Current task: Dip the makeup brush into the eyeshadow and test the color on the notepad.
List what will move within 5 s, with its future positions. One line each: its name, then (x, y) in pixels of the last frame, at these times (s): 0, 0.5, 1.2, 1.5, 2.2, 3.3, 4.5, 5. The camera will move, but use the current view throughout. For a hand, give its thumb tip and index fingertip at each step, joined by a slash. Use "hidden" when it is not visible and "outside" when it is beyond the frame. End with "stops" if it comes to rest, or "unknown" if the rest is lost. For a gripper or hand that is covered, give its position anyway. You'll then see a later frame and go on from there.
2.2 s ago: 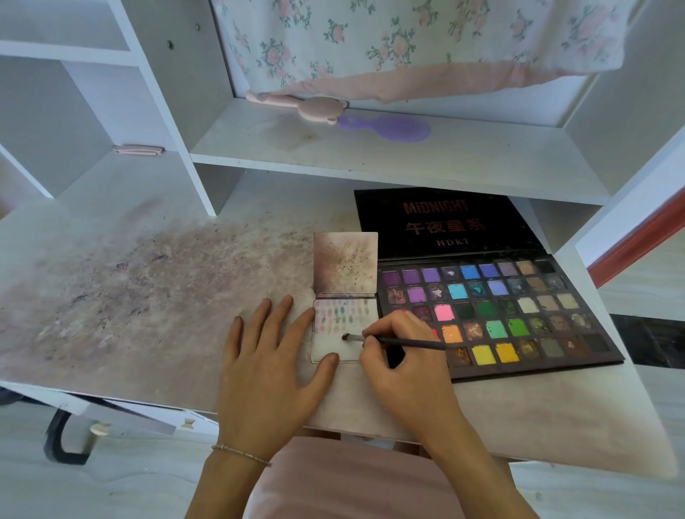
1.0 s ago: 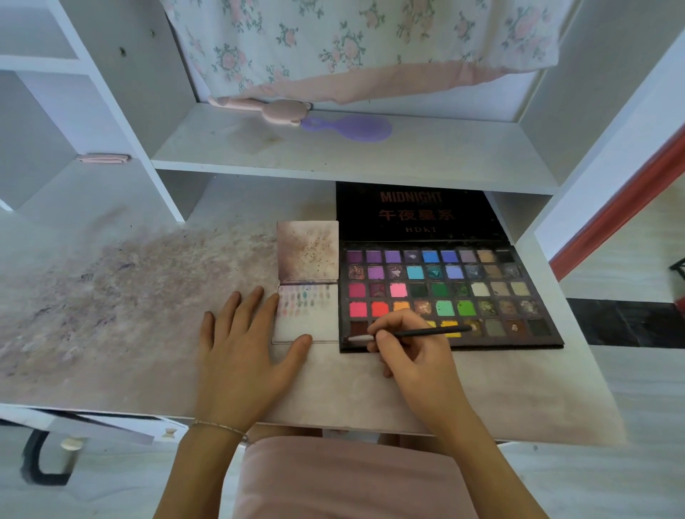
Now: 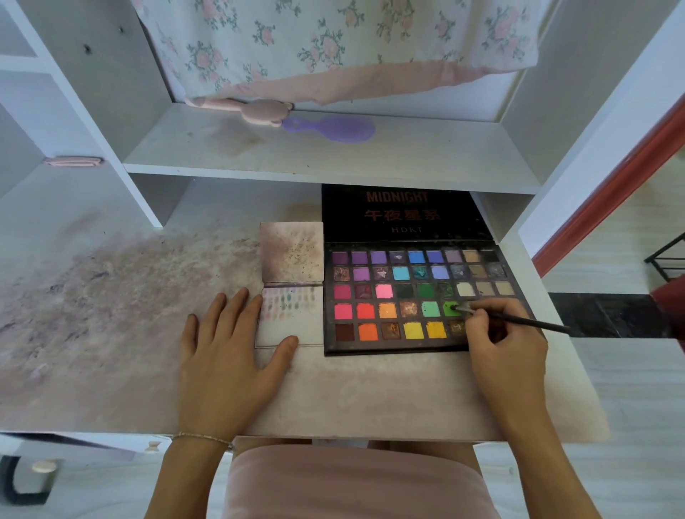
black-handled makeup brush: (510, 319) (513, 320) (470, 320) (359, 308) (343, 304) (342, 306) (539, 297) (524, 293)
right hand: (472, 310)/(470, 307) (472, 310)/(472, 309) (423, 312)/(421, 310) (328, 309)/(320, 306) (317, 307)/(311, 304) (317, 309)/(312, 307) (515, 291)/(509, 292) (495, 294)/(487, 294)

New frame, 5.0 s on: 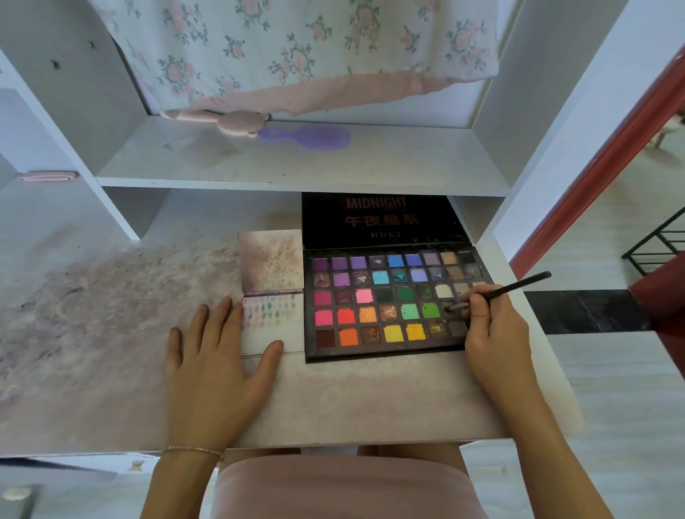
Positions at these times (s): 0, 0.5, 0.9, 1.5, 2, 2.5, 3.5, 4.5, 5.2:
black-handled makeup brush: (498, 292) (499, 292) (488, 295) (332, 304) (325, 309) (326, 307) (349, 300) (538, 308) (520, 304)
right hand: (471, 294)/(464, 294) (471, 292)/(464, 292) (456, 294)/(446, 297) (307, 307)/(300, 306) (302, 310)/(297, 309) (303, 310)/(297, 308) (325, 294)/(313, 287) (506, 299)/(498, 299) (490, 298)/(483, 303)

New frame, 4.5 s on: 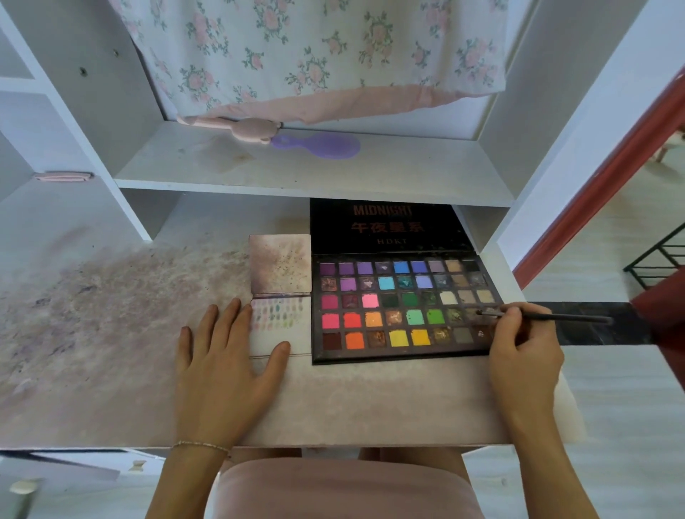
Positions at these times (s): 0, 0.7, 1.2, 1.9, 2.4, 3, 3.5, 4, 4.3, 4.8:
black-handled makeup brush: (542, 317) (523, 312) (479, 312) (346, 307) (338, 311) (337, 312) (362, 306) (500, 325) (554, 328) (546, 326)
right hand: (510, 307)/(502, 307) (494, 305)/(487, 310) (443, 307)/(436, 307) (320, 307)/(313, 309) (315, 311)/(310, 315) (313, 312)/(309, 312) (336, 300)/(326, 297) (467, 314)/(461, 309) (527, 316)/(521, 307) (522, 315)/(512, 308)

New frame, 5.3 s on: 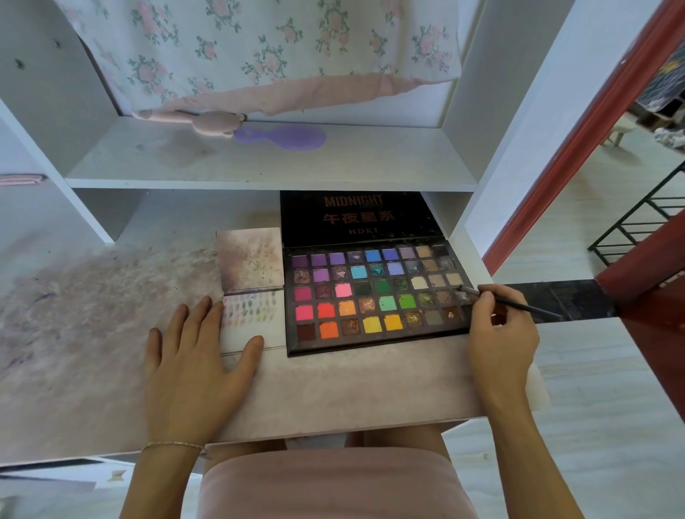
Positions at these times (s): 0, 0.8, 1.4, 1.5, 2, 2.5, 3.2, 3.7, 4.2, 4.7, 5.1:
black-handled makeup brush: (510, 303) (325, 303) (318, 307) (319, 305) (318, 307) (346, 297) (373, 307) (353, 311) (364, 306) (289, 319) (283, 323)
left hand: (257, 338)/(219, 294) (253, 338)/(216, 290) (253, 336)/(217, 292) (254, 336)/(218, 292) (253, 336)/(217, 292) (251, 337)/(216, 298) (247, 357)/(239, 323) (240, 363)/(238, 337) (236, 363)/(232, 347) (235, 365)/(233, 361) (236, 365)/(236, 365)
right hand: (486, 295)/(477, 288) (299, 303)/(289, 302) (294, 307)/(285, 309) (294, 307)/(284, 308) (294, 308)/(283, 310) (320, 293)/(305, 292) (343, 310)/(333, 320) (327, 320)/(321, 330) (332, 314)/(324, 324) (263, 321)/(252, 325) (258, 326)/(248, 335)

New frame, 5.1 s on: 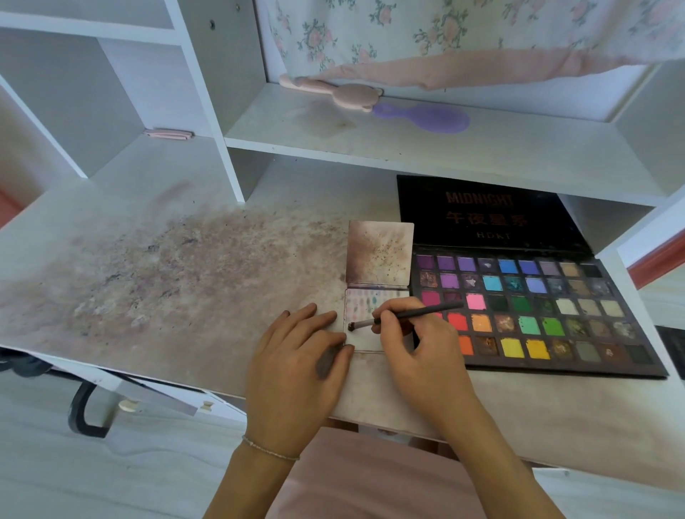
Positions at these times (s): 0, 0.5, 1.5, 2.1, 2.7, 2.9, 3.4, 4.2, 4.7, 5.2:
black-handled makeup brush: (407, 315) (403, 316) (479, 314) (547, 352) (544, 354) (545, 352) (489, 344) (406, 326) stops
right hand: (380, 312)/(370, 319) (378, 314)/(367, 320) (453, 304)/(433, 303) (491, 335)/(488, 332) (488, 344)/(486, 345) (491, 347)/(486, 346) (446, 335)/(442, 329) (373, 323)/(376, 331) stops

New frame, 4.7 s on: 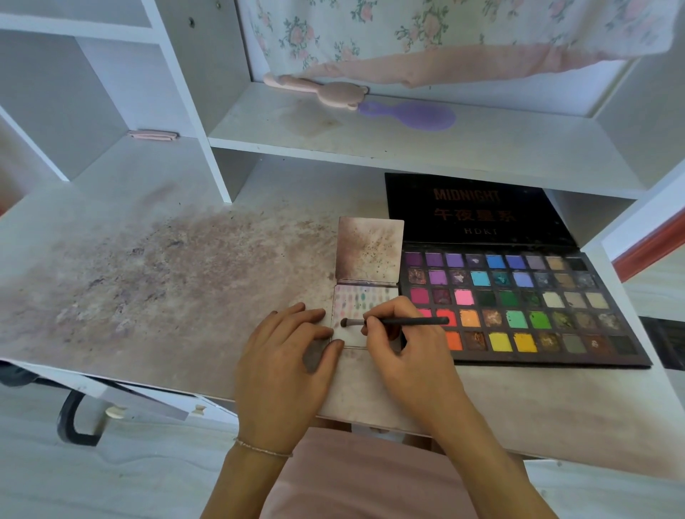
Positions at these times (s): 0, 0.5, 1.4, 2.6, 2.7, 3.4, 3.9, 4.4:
black-handled makeup brush: (395, 322) (393, 324) (582, 336) (555, 336) (528, 334) (401, 321) stops
right hand: (362, 320)/(365, 328) (362, 322)/(363, 329) (531, 322)/(527, 324) (507, 331)/(493, 334) (478, 324)/(467, 323) (368, 320)/(373, 331) stops

